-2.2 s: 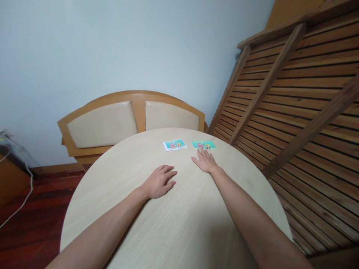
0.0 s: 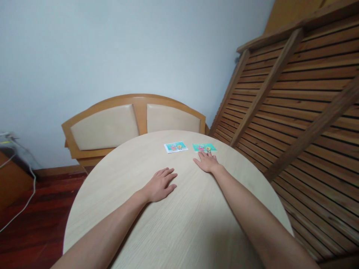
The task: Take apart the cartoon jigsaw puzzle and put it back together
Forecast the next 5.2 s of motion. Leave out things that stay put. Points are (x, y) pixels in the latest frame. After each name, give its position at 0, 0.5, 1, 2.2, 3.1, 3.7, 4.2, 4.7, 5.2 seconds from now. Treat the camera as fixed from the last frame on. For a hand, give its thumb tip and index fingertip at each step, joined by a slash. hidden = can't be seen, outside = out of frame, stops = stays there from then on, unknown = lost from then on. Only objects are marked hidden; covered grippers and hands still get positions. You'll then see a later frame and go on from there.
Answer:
turquoise cartoon jigsaw puzzle: (204, 148) (188, 180) (189, 185) (193, 193) (192, 191) (191, 186) (193, 183) (191, 183) (189, 186)
left hand: (175, 186)/(177, 175) (180, 195)/(177, 170) (177, 196)/(178, 172) (178, 205)/(184, 179) (180, 199)/(182, 174) (178, 194)/(180, 176) (189, 190)/(188, 177) (186, 180)/(182, 182) (182, 177)/(180, 178)
right hand: (194, 158)/(199, 153) (182, 201)/(176, 190) (193, 195)/(190, 169) (191, 183)/(193, 178) (192, 176)/(190, 175) (193, 171)/(190, 170) (194, 167)/(192, 165) stops

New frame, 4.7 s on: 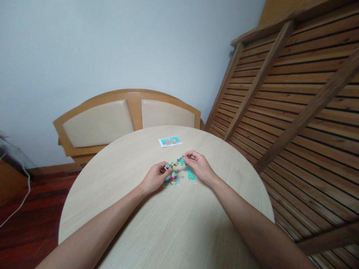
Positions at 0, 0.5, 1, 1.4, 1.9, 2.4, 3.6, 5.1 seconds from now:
turquoise cartoon jigsaw puzzle: (179, 170) (177, 173) (177, 175) (175, 176) (175, 176) (176, 176) (174, 178) (172, 177)
left hand: (176, 169)/(173, 172) (173, 167)/(172, 169) (172, 167)/(172, 168) (168, 166)/(169, 166) (169, 169)/(171, 167) (172, 180)/(174, 173) (167, 174)/(172, 173) (160, 167)/(161, 165)
right hand: (182, 159)/(184, 157) (182, 158)/(185, 157) (180, 163)/(178, 162) (181, 166)/(179, 165) (183, 170)/(179, 169) (182, 175)/(179, 169) (180, 179)/(180, 176) (193, 178)/(191, 173)

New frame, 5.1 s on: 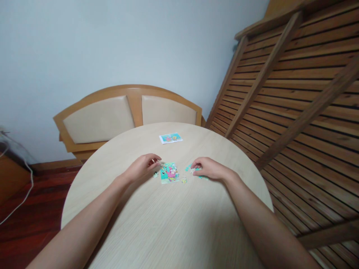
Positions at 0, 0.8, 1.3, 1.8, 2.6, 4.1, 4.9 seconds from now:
left hand: (160, 163)/(161, 161) (158, 171)/(161, 168) (157, 164)/(160, 163) (164, 171)/(168, 166) (161, 164)/(164, 163) (170, 176)/(175, 166) (168, 181)/(173, 167)
right hand: (194, 174)/(192, 170) (195, 175)/(195, 168) (191, 172)/(190, 167) (192, 172)/(189, 166) (193, 176)/(191, 170) (185, 168)/(180, 164) (188, 167)/(184, 167)

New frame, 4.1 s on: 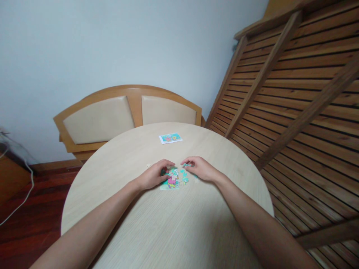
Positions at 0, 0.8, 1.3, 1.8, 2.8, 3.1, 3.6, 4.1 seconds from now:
left hand: (170, 176)/(175, 166) (168, 180)/(173, 167) (164, 165)/(171, 164) (171, 183)/(174, 165) (168, 173)/(176, 164) (167, 170)/(174, 164) (172, 183)/(175, 170) (176, 179)/(177, 176)
right hand: (185, 168)/(180, 164) (188, 167)/(184, 167) (189, 165)/(186, 165) (187, 163)/(184, 161) (174, 180)/(171, 171) (176, 188)/(171, 168) (175, 175)/(179, 175) (178, 161)/(181, 164)

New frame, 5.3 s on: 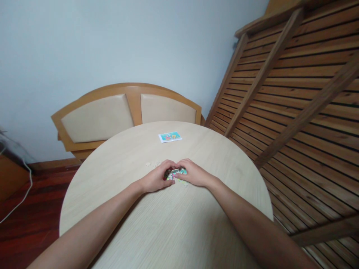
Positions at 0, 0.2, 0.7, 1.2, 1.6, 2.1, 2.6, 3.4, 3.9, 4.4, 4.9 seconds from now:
left hand: (174, 181)/(180, 168) (174, 179)/(177, 164) (175, 169)/(175, 169) (174, 164)/(171, 169) (172, 165)/(171, 169) (173, 169)/(173, 172) (168, 175)/(172, 170) (170, 171)/(171, 170) (168, 166)/(168, 168) (169, 179)/(172, 169) (170, 174)/(174, 174)
right hand: (174, 176)/(174, 171) (175, 171)/(176, 168) (175, 165)/(174, 165) (174, 170)/(173, 168) (173, 169)/(175, 167) (173, 166)/(175, 165) (178, 173)/(178, 172) (186, 176)/(184, 167) (186, 176)/(183, 172) (193, 164)/(187, 164) (201, 179)/(199, 173)

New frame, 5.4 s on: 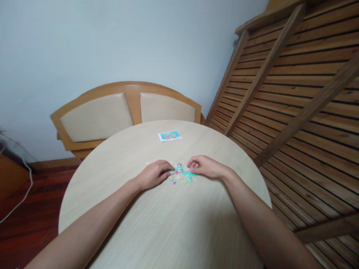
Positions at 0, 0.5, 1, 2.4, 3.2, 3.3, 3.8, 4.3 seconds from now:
turquoise cartoon jigsaw puzzle: (182, 174) (181, 174) (178, 173) (174, 173) (177, 170) (179, 170) (180, 173) (184, 172)
left hand: (171, 174)/(175, 171) (172, 177)/(176, 170) (159, 178)/(162, 169) (161, 163)/(164, 162) (158, 172)/(164, 169) (161, 173)/(166, 170) (170, 178)/(174, 164) (173, 174)/(174, 165)
right hand: (190, 172)/(187, 169) (195, 178)/(194, 175) (199, 177)/(196, 175) (173, 183)/(172, 163) (185, 161)/(179, 158) (186, 159)/(181, 156) (181, 169)/(178, 167) (189, 177)/(184, 165)

